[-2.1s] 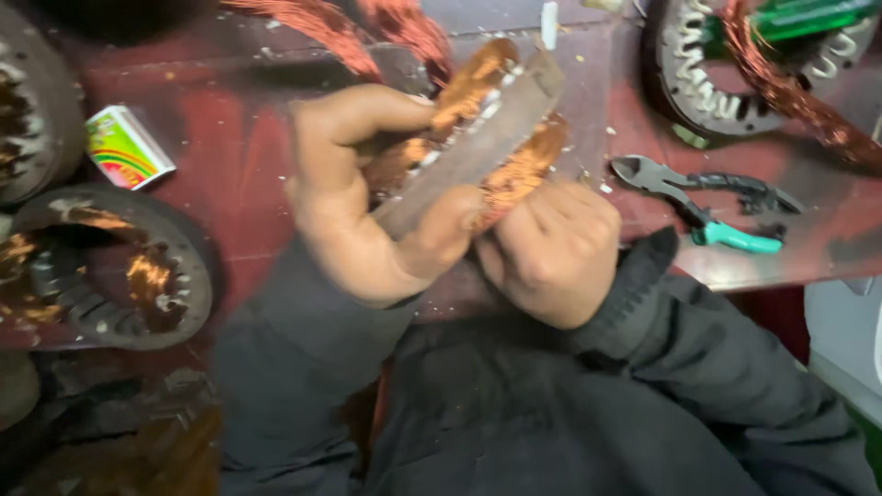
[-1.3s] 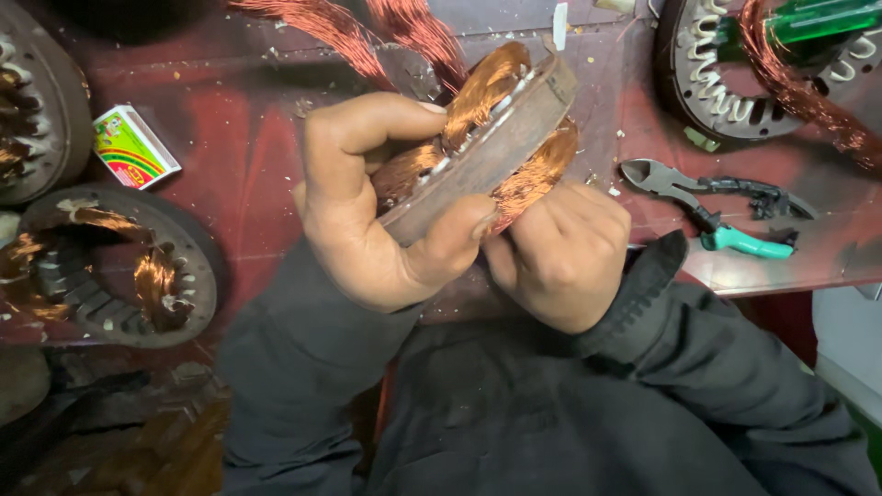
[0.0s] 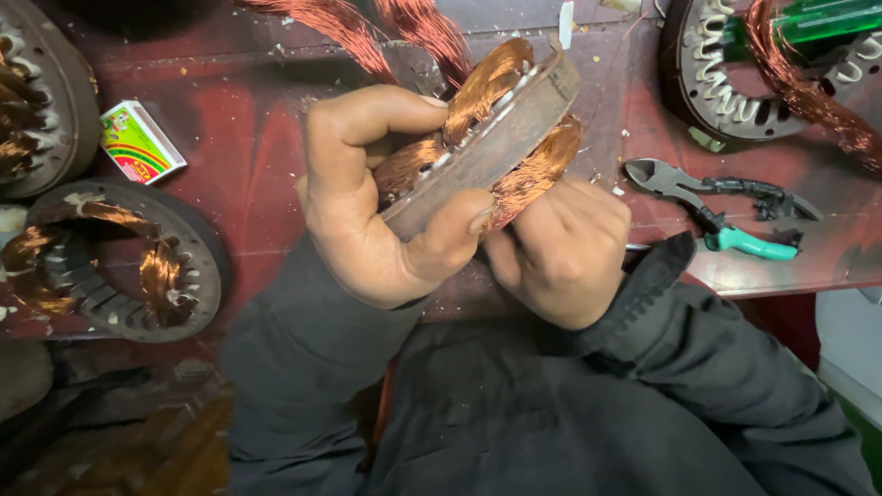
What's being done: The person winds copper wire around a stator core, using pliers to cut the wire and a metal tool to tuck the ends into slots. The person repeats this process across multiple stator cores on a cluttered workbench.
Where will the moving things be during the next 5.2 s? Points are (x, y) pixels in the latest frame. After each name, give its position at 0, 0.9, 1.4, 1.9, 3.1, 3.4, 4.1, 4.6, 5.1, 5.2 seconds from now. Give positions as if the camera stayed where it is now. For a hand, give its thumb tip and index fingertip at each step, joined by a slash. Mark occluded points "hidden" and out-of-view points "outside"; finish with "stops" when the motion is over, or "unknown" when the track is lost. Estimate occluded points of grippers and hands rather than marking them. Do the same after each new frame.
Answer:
steel stator core with copper windings: (481, 149) (485, 150) (472, 141) (469, 152) (477, 172) (479, 172) (460, 208) (484, 212) (554, 194) (533, 194)
loose reddish copper wire coil: (390, 41) (397, 37) (389, 33) (372, 38) (395, 139) (374, 146) (397, 136) (421, 142) (448, 174) (442, 167)
left hand: (489, 210)/(410, 118) (495, 209)/(417, 122) (483, 203)/(399, 114) (461, 215)/(394, 119) (509, 313)/(395, 195) (496, 266)/(391, 188) (439, 257)/(425, 189) (440, 259)/(485, 201) (561, 338)/(494, 222) (540, 343)/(477, 208)
right hand: (492, 213)/(510, 210) (480, 207)/(500, 197) (476, 215)/(499, 205) (537, 240)/(540, 222) (573, 194)/(577, 145) (565, 197)/(583, 172) (586, 204)/(585, 159) (581, 209)/(582, 158) (643, 211)/(666, 176) (650, 206)/(661, 170)

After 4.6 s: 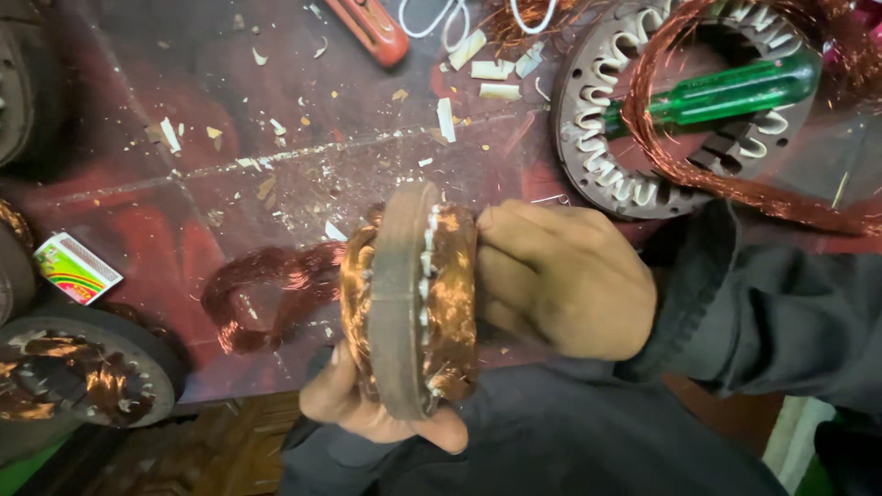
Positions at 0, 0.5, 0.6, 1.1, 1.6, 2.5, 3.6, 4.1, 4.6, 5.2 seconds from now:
steel stator core with copper windings: (408, 299) (447, 311) (429, 309) (387, 281) (399, 290) (421, 288) (414, 300) (400, 288) (402, 286) (430, 270)
loose reddish copper wire coil: (310, 278) (354, 287) (344, 285) (301, 292) (305, 292) (324, 295) (330, 281) (314, 290) (311, 304) (303, 260)
left hand: (358, 363)/(415, 279) (466, 443)/(361, 382) (446, 449)/(356, 353) (349, 370)/(317, 289) (328, 322)/(400, 272) (346, 323)/(408, 274) (355, 352)/(399, 294) (378, 371)/(363, 290) (438, 383)/(357, 335) (319, 357)/(313, 339)
right hand: (484, 312)/(476, 268) (551, 305)/(566, 277) (556, 301)/(558, 274) (501, 295)/(464, 269) (481, 304)/(481, 280) (485, 295)/(482, 271) (495, 294)/(507, 276) (476, 293)/(495, 278) (478, 294)/(479, 275) (501, 302)/(474, 269)

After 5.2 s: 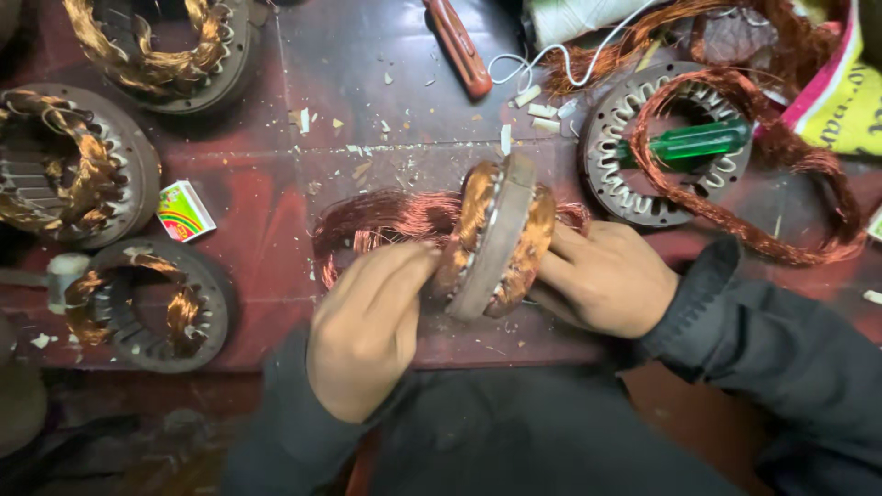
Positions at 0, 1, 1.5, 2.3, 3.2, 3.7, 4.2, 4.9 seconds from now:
steel stator core with copper windings: (496, 237) (469, 248) (471, 246) (479, 262) (461, 256) (470, 251) (431, 240) (445, 246)
loose reddish copper wire coil: (407, 220) (534, 214) (412, 202) (406, 223) (390, 221) (393, 231) (367, 233) (378, 238)
left hand: (409, 289)/(423, 255) (447, 270)/(460, 226) (452, 260)/(449, 223) (436, 265)/(432, 233) (421, 257)/(420, 232) (472, 348)/(404, 297) (479, 323)/(400, 260) (490, 328)/(425, 261)
right hand: (536, 288)/(520, 253) (540, 287)/(524, 240) (526, 275)/(529, 252) (523, 305)/(531, 276) (514, 286)/(512, 263) (515, 294)/(513, 274) (511, 250)/(510, 232) (484, 257)/(494, 235)

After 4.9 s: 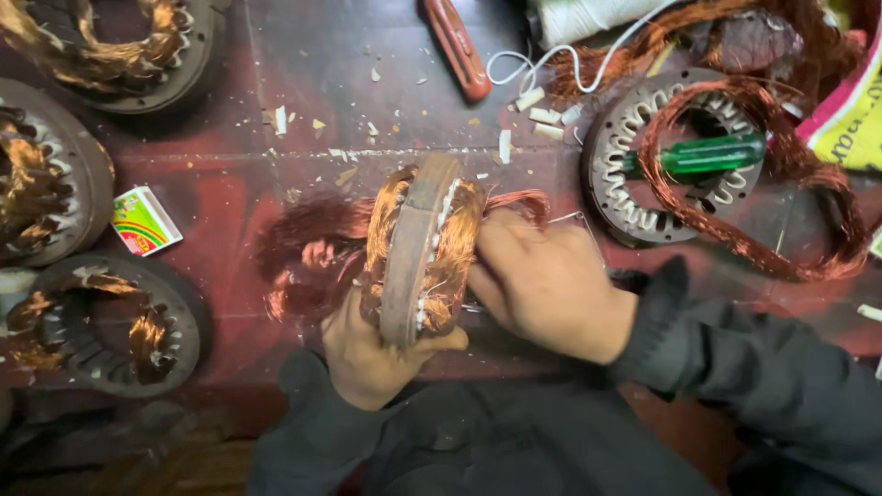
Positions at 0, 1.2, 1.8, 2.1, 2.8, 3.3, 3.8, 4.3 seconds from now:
steel stator core with copper windings: (420, 249) (411, 250) (418, 254) (413, 250) (448, 259) (442, 262) (438, 255) (455, 254)
loose reddish copper wire coil: (345, 241) (338, 246) (343, 253) (336, 254) (350, 262) (343, 263) (342, 255) (355, 251)
left hand: (467, 341)/(397, 266) (464, 336)/(396, 278) (467, 334)/(395, 270) (468, 331)/(411, 272) (482, 335)/(415, 293) (479, 343)/(416, 301) (473, 342)/(433, 292) (461, 336)/(407, 291)
right hand: (463, 266)/(475, 243) (477, 262)/(488, 239) (478, 280)/(493, 250) (468, 273)/(488, 253) (463, 283)/(462, 265) (458, 283)/(460, 260) (461, 280)/(457, 255) (486, 288)/(482, 257)

